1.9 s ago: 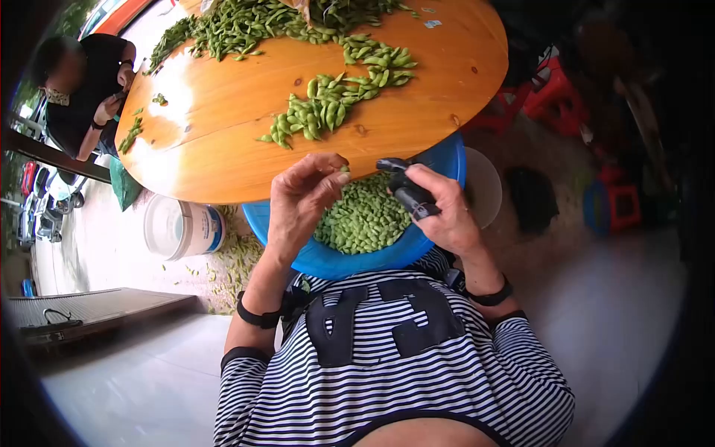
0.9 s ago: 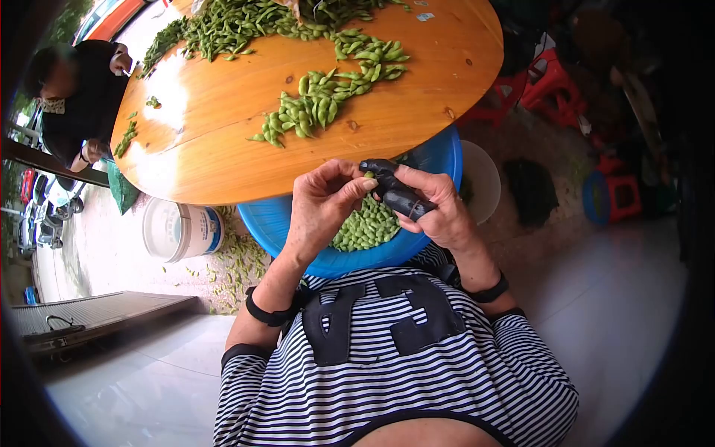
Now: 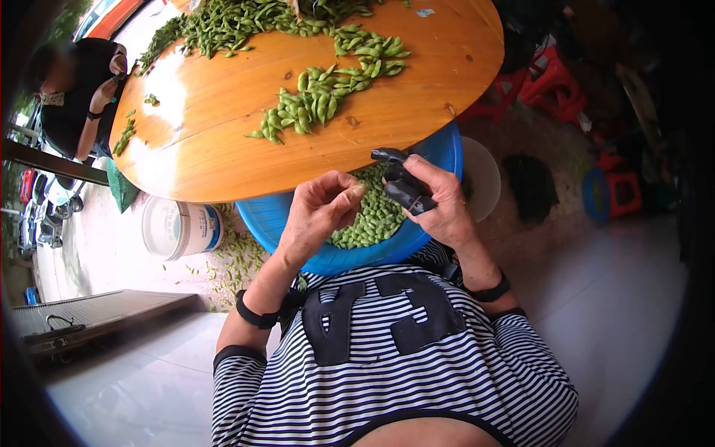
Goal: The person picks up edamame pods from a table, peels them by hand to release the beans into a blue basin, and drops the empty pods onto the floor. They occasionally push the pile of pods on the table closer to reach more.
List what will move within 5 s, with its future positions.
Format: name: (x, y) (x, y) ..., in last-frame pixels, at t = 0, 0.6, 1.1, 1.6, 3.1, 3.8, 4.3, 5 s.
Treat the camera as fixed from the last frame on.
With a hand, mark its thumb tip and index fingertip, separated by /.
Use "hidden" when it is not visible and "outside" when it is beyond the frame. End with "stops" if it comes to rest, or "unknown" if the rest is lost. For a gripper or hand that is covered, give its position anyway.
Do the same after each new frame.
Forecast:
green edamame pod: hidden hidden (262, 105) (366, 146) (366, 162) (360, 158) (436, 139) hidden
left hand: (359, 188)/(358, 197) (269, 112)/(263, 114) (265, 116)/(261, 113) (361, 157)/(366, 157) (372, 167)/(366, 156) (359, 163)/(376, 148) (372, 202)/(385, 187) (293, 127)/(289, 121)
right hand: (399, 198)/(391, 175) (456, 172)/(444, 143) (507, 155)/(510, 133) (398, 186)/(377, 173) (403, 197)/(377, 168) (389, 198)/(377, 164) (457, 171)/(447, 152) (456, 164)/(438, 133)

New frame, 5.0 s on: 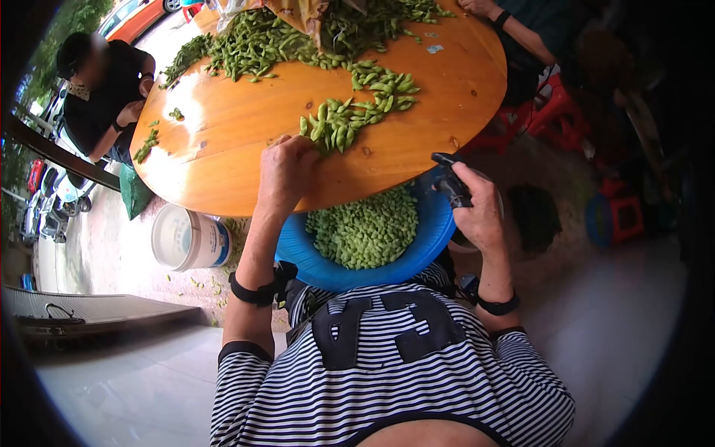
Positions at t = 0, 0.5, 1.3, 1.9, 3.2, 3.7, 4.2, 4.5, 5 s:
green edamame pod: hidden (375, 168) (384, 187) (378, 194) (500, 188) hidden hidden hidden hidden
left hand: (313, 153)/(309, 148) (370, 177)/(367, 175) (378, 189)/(377, 181) (372, 194)/(386, 184) (379, 232)/(385, 226) (307, 162)/(303, 154) (367, 193)/(370, 194) (368, 195)/(374, 200) (378, 201)/(374, 203)
right hand: (457, 192)/(442, 164) (405, 202)/(381, 190) (411, 222)/(390, 202) (401, 224)/(396, 203) (514, 213)/(517, 188) (452, 201)/(444, 177) (410, 217)/(386, 202) (420, 214)/(394, 204) (413, 225)/(390, 197)

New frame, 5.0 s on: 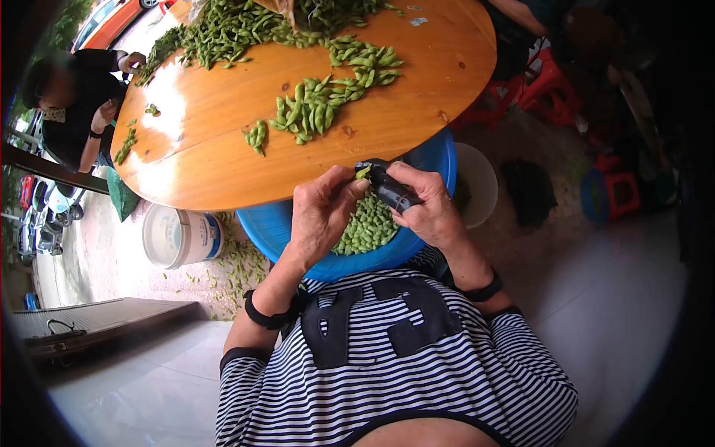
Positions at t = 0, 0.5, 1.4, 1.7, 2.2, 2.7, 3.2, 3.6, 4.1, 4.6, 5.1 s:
green edamame pod: hidden hidden hidden (279, 102) (361, 158) (365, 177) (380, 174) (391, 172) hidden hidden hidden
left hand: (362, 183)/(358, 186) (359, 177)/(370, 182) (305, 137)/(305, 130) (303, 118)/(300, 115) (359, 168)/(353, 161) (358, 183)/(356, 160) (353, 192)/(364, 167) (363, 211)/(371, 174) (354, 203)/(324, 148) (202, 149)/(198, 138) (261, 134)/(256, 131)
right hand: (401, 207)/(375, 179) (388, 209)/(377, 183) (495, 175)/(496, 150) (415, 182)/(395, 154) (391, 192)/(367, 176) (410, 198)/(382, 187) (396, 209)/(377, 183) (416, 193)/(407, 173) (504, 171)/(506, 154) (492, 178)/(491, 153) (438, 180)/(430, 161)

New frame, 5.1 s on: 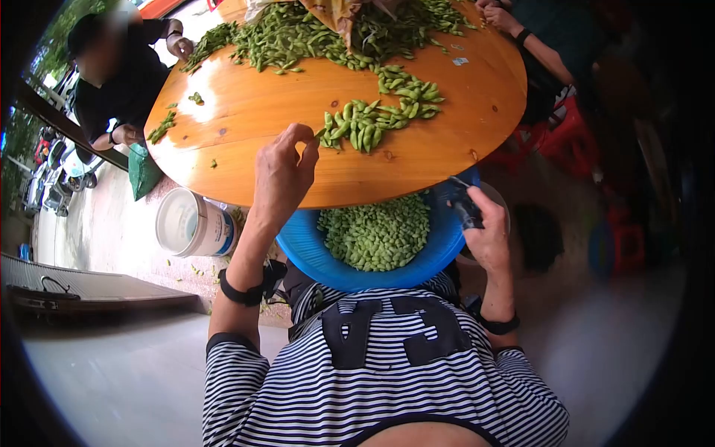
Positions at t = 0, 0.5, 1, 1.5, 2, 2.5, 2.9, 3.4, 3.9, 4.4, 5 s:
green edamame pod: (317, 134) (407, 190) (408, 193) (403, 202) (398, 200) (392, 193) (397, 203) (397, 203) (479, 188) hidden hidden
left hand: (315, 144)/(311, 140) (394, 203)/(394, 198) (394, 204)/(396, 203) (408, 217)/(404, 195) (394, 203)/(405, 190) (389, 193)/(410, 184) (387, 201)/(403, 195) (392, 208)/(402, 202) (386, 236)/(402, 230) (390, 216)/(406, 201) (374, 179)/(415, 188)
right hand: (464, 212)/(460, 194) (432, 221)/(413, 211) (435, 223)/(413, 209) (428, 232)/(409, 215) (419, 229)/(413, 204) (408, 232)/(409, 199) (424, 225)/(409, 199) (420, 228)/(406, 206) (495, 210)/(491, 190) (461, 214)/(461, 198) (413, 228)/(417, 198)

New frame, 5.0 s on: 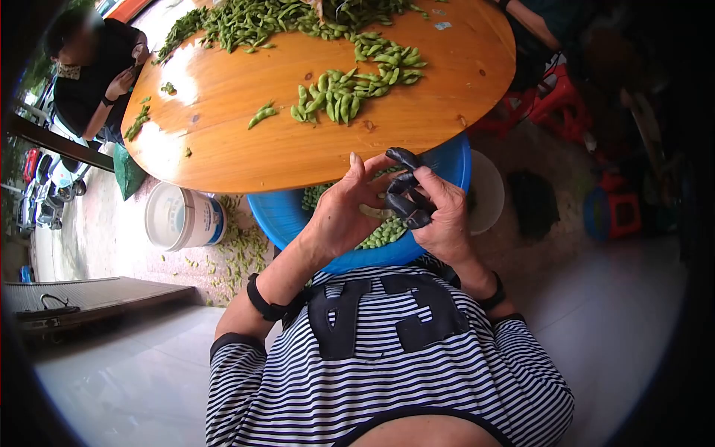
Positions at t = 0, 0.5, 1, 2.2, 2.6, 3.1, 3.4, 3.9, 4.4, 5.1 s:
green edamame pod: (258, 117) (258, 117) hidden (390, 189) (381, 183) (377, 179) (384, 178) (391, 180) (498, 160) hidden
green edamame pod: hidden hidden (267, 106) (267, 106) (267, 106) (267, 106) (267, 106) (267, 106) (267, 106) (386, 169)
left hand: (352, 151)/(398, 158) (381, 193)/(384, 194) (260, 118)/(258, 113) (381, 187)/(384, 189) (375, 176)/(378, 201) (375, 173)/(389, 184) (378, 178)/(393, 181) (381, 189)/(393, 184) (348, 192)/(365, 183) (379, 175)/(377, 173)
right hand: (399, 202)/(400, 169) (479, 172)/(488, 153) (502, 176)/(504, 149) (439, 201)/(405, 184) (421, 203)/(397, 188) (407, 213)/(398, 182) (411, 206)/(402, 176) (423, 202)/(406, 176) (524, 187)/(522, 168) (420, 208)/(395, 186)

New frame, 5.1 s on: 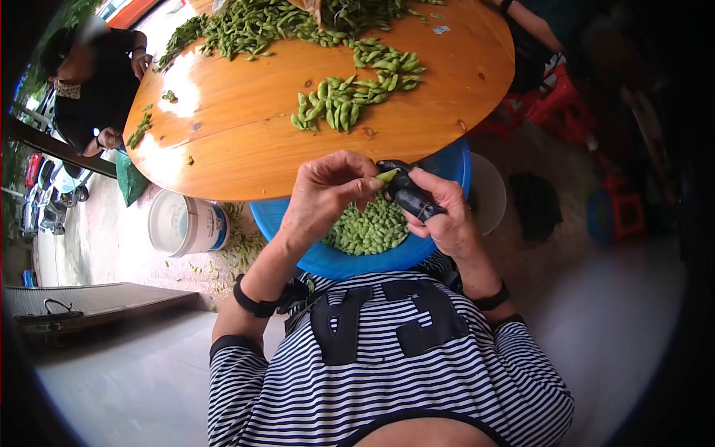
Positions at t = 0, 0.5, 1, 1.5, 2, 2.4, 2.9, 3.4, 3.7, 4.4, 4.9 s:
green edamame pod: hidden hidden hidden hidden hidden (361, 131) (393, 172) (391, 187) (387, 181) (385, 179) (439, 166)
left hand: (378, 183)/(376, 180) (385, 183)/(379, 182) (391, 194)/(388, 176) (380, 194)/(394, 171) (342, 123)/(340, 110) (353, 141)/(354, 129) (386, 180)/(388, 180) (404, 194)/(398, 196) (384, 184)/(382, 190) (379, 174)/(399, 172) (391, 203)/(408, 188)
right hand: (420, 214)/(395, 193) (422, 206)/(397, 188) (415, 215)/(397, 201) (414, 212)/(405, 187) (513, 195)/(517, 169) (438, 190)/(418, 157) (423, 210)/(404, 178) (427, 212)/(401, 185) (421, 208)/(400, 180) (410, 220)/(406, 183) (458, 188)/(457, 167)

